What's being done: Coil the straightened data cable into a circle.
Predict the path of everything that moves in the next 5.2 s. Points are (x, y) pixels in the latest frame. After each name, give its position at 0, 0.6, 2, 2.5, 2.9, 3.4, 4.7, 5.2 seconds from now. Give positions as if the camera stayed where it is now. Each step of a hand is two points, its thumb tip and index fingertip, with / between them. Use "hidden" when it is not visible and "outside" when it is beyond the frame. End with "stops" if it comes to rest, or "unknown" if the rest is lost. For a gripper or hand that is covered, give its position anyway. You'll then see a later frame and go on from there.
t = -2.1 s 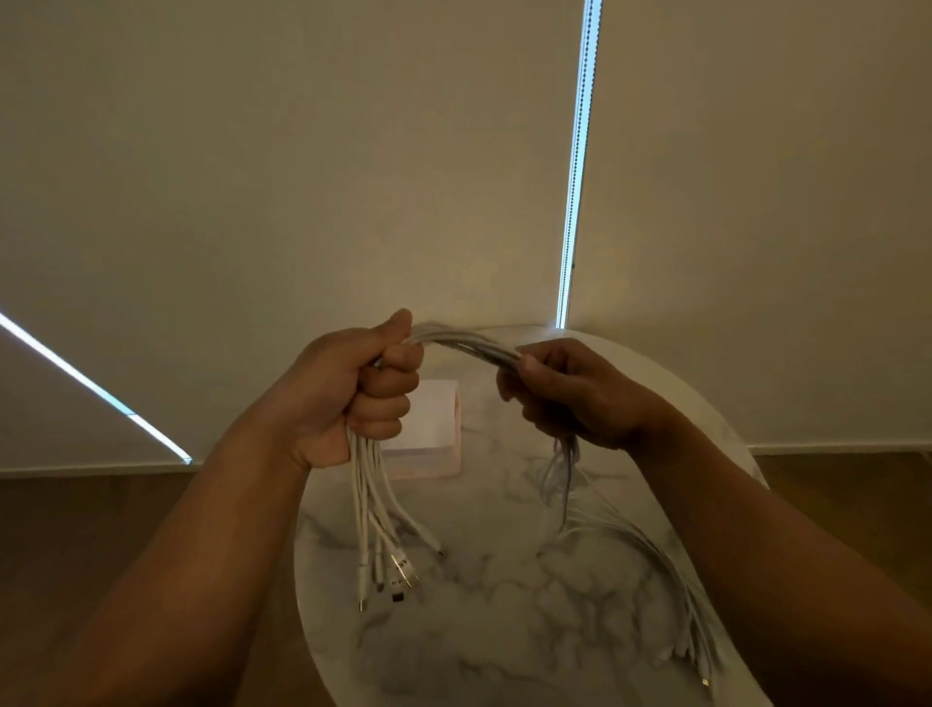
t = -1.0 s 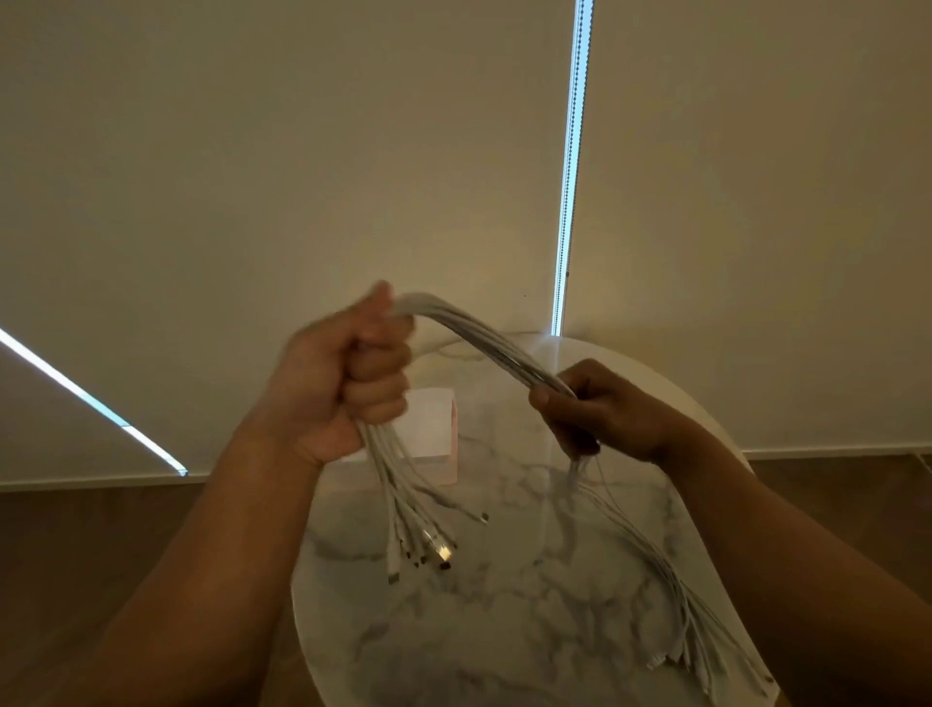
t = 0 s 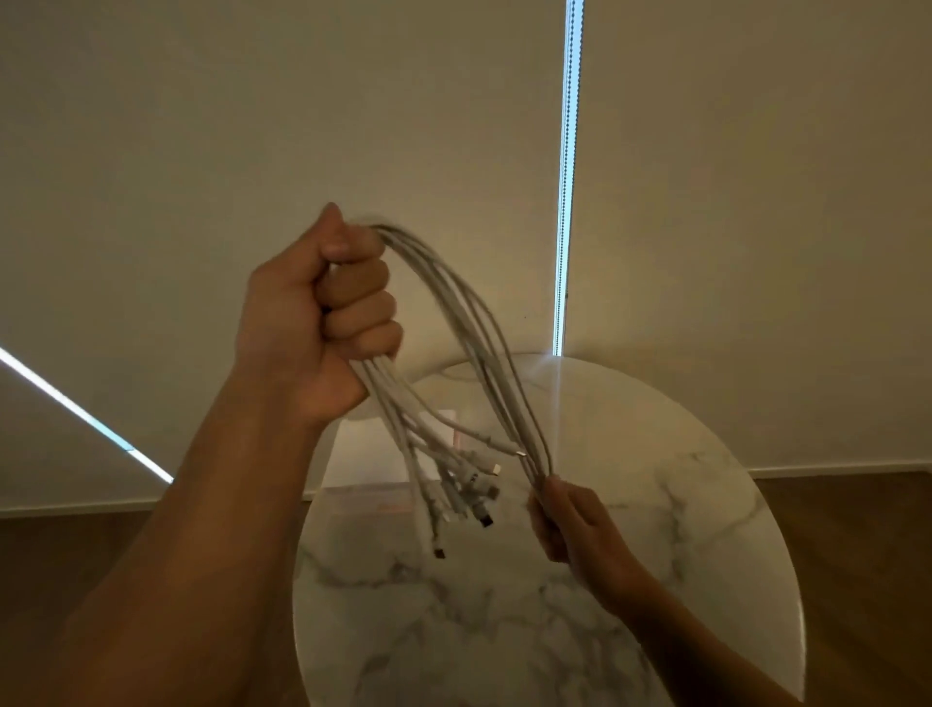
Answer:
bundle of white data cables: (466, 313) (540, 305) (481, 294) (502, 316) (495, 353) (507, 400) (514, 335) (572, 384)
left hand: (360, 214)/(358, 255) (525, 295)/(532, 357) (507, 298)/(519, 348) (537, 356)/(543, 395) (536, 378)/(522, 423) (510, 354)/(513, 422) (457, 218)/(464, 255) (557, 258)/(540, 299)
right hand: (537, 479)/(537, 528) (445, 491)/(473, 548) (478, 480)/(511, 522) (495, 451)/(532, 489) (517, 455)/(543, 473) (544, 378)/(549, 395) (494, 492)/(485, 542) (564, 414)/(558, 441)

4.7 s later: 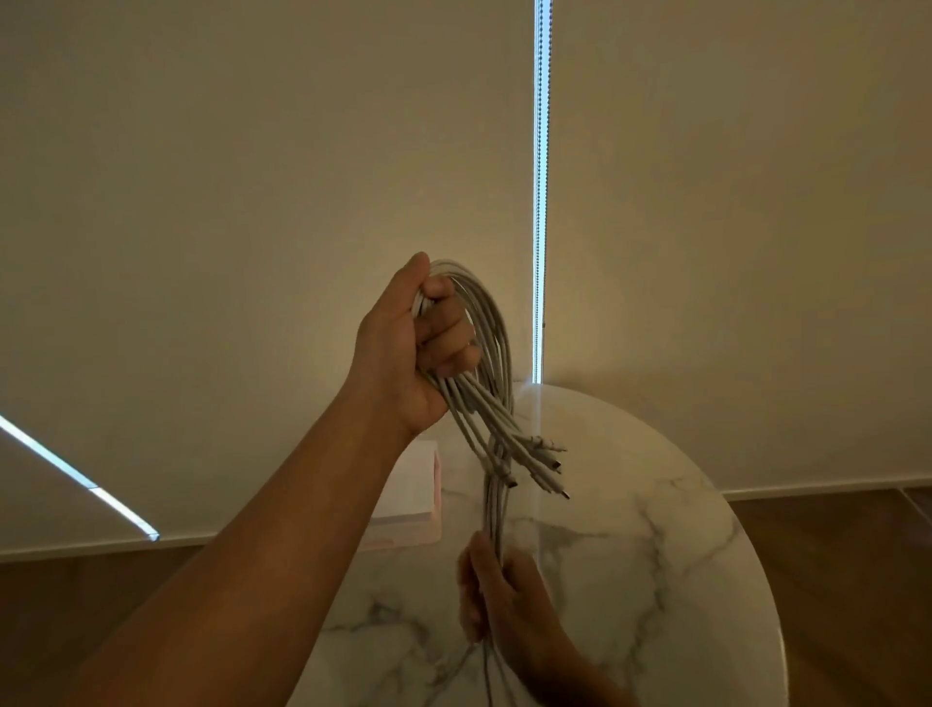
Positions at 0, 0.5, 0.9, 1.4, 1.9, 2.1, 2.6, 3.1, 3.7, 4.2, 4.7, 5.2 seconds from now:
bundle of white data cables: (488, 372) (546, 419) (560, 468) (541, 436) (506, 431) (555, 457) (487, 365) (461, 397) (458, 309) (461, 321) (520, 451) (496, 462)
left hand: (431, 261)/(437, 298) (524, 303)/(508, 344) (546, 343)/(519, 391) (518, 336)/(493, 372) (481, 324)/(462, 361) (532, 321)/(505, 363) (483, 219)/(469, 255) (459, 261)/(456, 319) (480, 309)/(479, 375) (504, 327)/(514, 384) (526, 420)/(520, 440) (528, 376)/(509, 425)
right hand: (472, 528)/(463, 582) (541, 445)/(536, 473) unknown

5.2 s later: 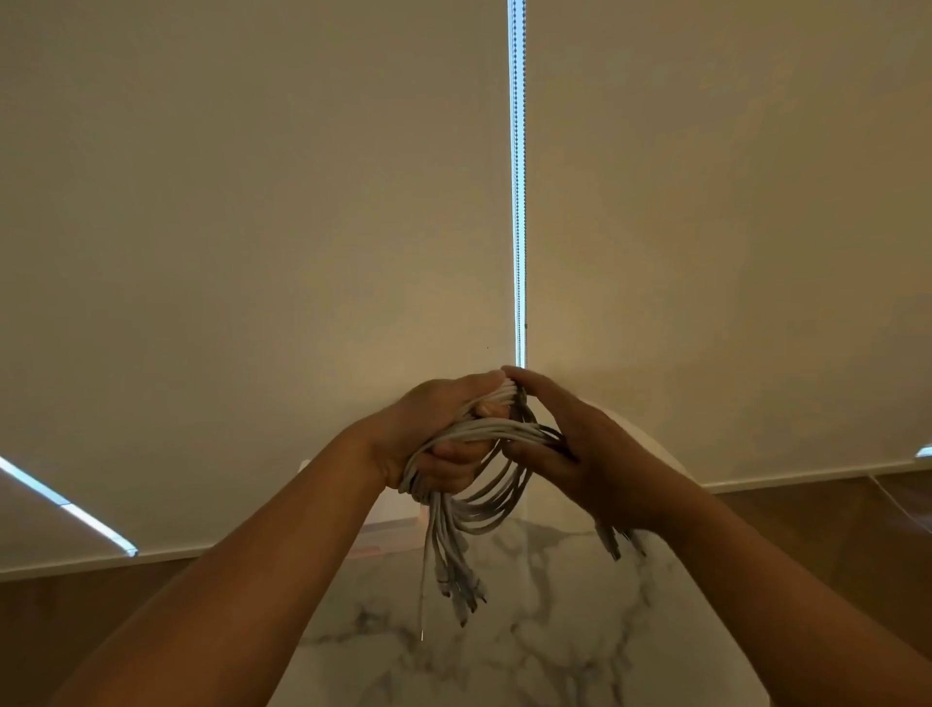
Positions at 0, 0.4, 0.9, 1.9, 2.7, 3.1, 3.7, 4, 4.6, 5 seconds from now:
bundle of white data cables: (478, 466) (475, 488) (479, 493) (498, 461) (502, 468) (508, 468) (540, 458) (520, 497) (517, 597) (518, 623)
left hand: (508, 380)/(490, 429) (495, 389)/(483, 435) (475, 378)/(489, 443) (471, 394)/(481, 428) (447, 418)/(479, 429) (464, 421)/(483, 446) (552, 470)/(529, 443) (489, 460)/(498, 475) (497, 586)/(482, 580) (499, 624)/(485, 624)
right hand: (500, 444)/(498, 365) (491, 463)/(494, 412) (498, 431)/(507, 430) (530, 426)/(551, 382) (512, 449)/(536, 421) (550, 456)/(542, 458) (593, 430)/(515, 437) (561, 448)/(549, 486) (547, 557)/(561, 569) (549, 615)/(555, 599)

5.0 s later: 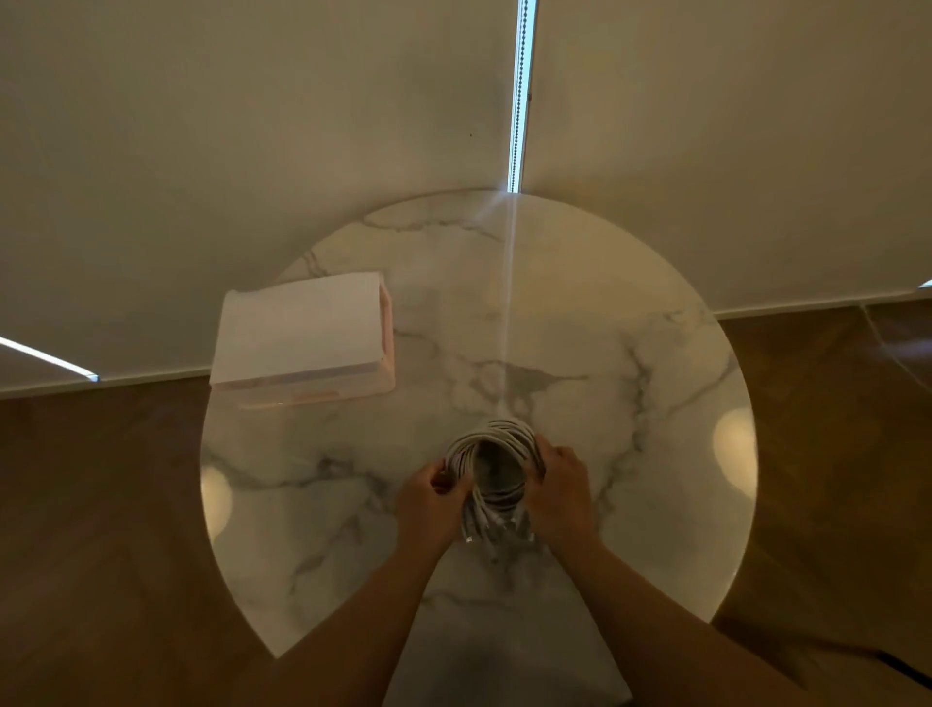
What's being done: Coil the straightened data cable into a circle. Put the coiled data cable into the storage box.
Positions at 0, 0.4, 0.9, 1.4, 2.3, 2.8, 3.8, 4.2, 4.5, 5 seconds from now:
clear plastic storage box drawer: (303, 386) (303, 386) (303, 386) (303, 386) (303, 386) (302, 391) (304, 439) stops
left hand: (474, 473)/(458, 470) (477, 482)/(445, 474) (463, 472)/(446, 465) (380, 458)/(384, 458) (301, 399)/(305, 396) (300, 411)/(307, 405) (311, 486)/(314, 475) (309, 500)/(320, 486) (338, 526)/(345, 519) (377, 501)/(390, 490)
right hand: (529, 462)/(537, 443) (528, 467)/(544, 456) (526, 465)/(540, 482) (533, 461)/(552, 477) (603, 490)/(598, 500) (622, 506)/(617, 508) (616, 512)/(609, 507) (472, 510)/(476, 510) (466, 495)/(479, 474) (498, 511)/(496, 492)

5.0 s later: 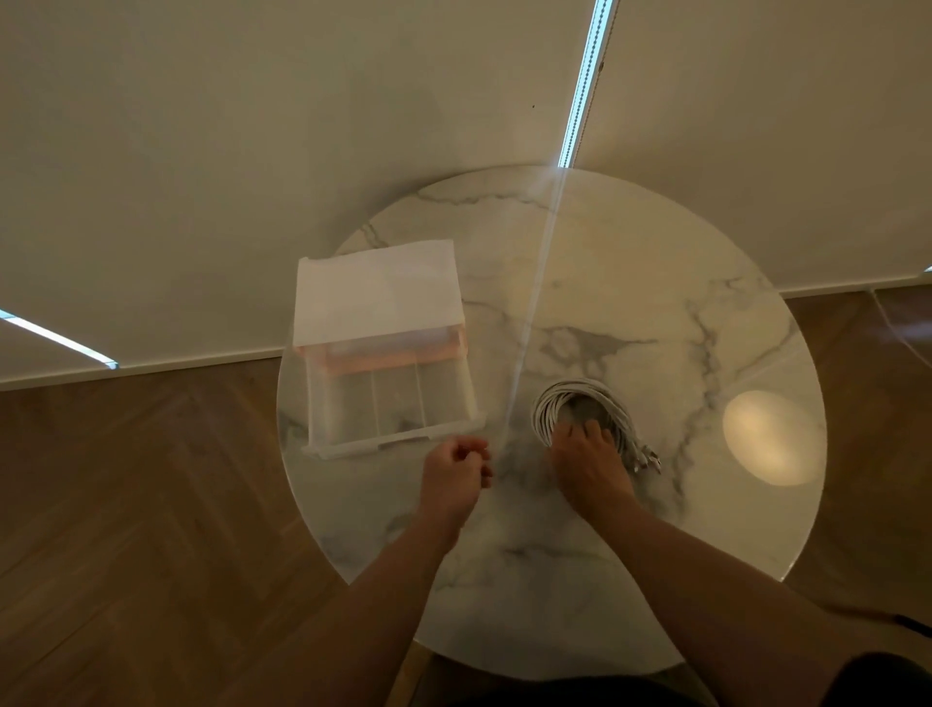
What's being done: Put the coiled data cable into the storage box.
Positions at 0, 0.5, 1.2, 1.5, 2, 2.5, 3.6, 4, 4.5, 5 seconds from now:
bundle of white data cables: (585, 420) (627, 407) (607, 407) (559, 421) (574, 426) (598, 442) (366, 369) (370, 368) (374, 362) (379, 363)
left hand: (471, 457)/(483, 446) (570, 431)/(591, 373) (580, 352)/(581, 366) (531, 352)/(541, 362) (552, 343)/(552, 353) (535, 364)/(542, 370) (347, 382)/(331, 377) (351, 383)/(333, 368) (405, 390)/(374, 362) (399, 401)/(376, 364)
right hand: (578, 470)/(576, 451) (593, 433)/(601, 432) (648, 365)/(614, 370) (601, 382)/(556, 397) (584, 397)/(564, 415) (574, 419)/(544, 455) (380, 352)/(412, 368) (398, 350)/(429, 354) (396, 393)/(416, 367) (434, 382)/(427, 361)

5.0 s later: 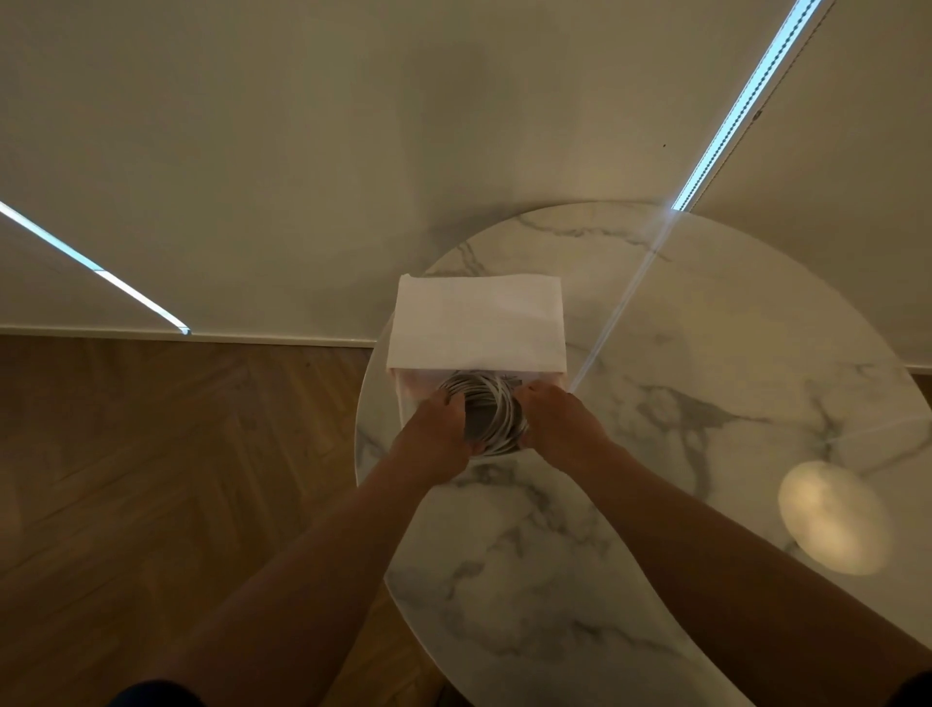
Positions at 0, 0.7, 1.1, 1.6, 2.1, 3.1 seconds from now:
bundle of white data cables: (486, 413) (485, 405) (481, 404) (472, 391) stops
clear plastic storage box drawer: (481, 418) (481, 418) (481, 418) (481, 418) (477, 413) (475, 388)
left hand: (484, 442)/(463, 397) (464, 428)/(461, 388) (467, 431)/(457, 394) (432, 433)/(413, 385) (437, 461)/(411, 370) (427, 399)/(394, 376)
right hand: (525, 430)/(520, 406) (525, 426)/(520, 407) (525, 425)/(521, 406) (545, 439)/(569, 389) (527, 462)/(566, 366) (531, 397)/(556, 378)

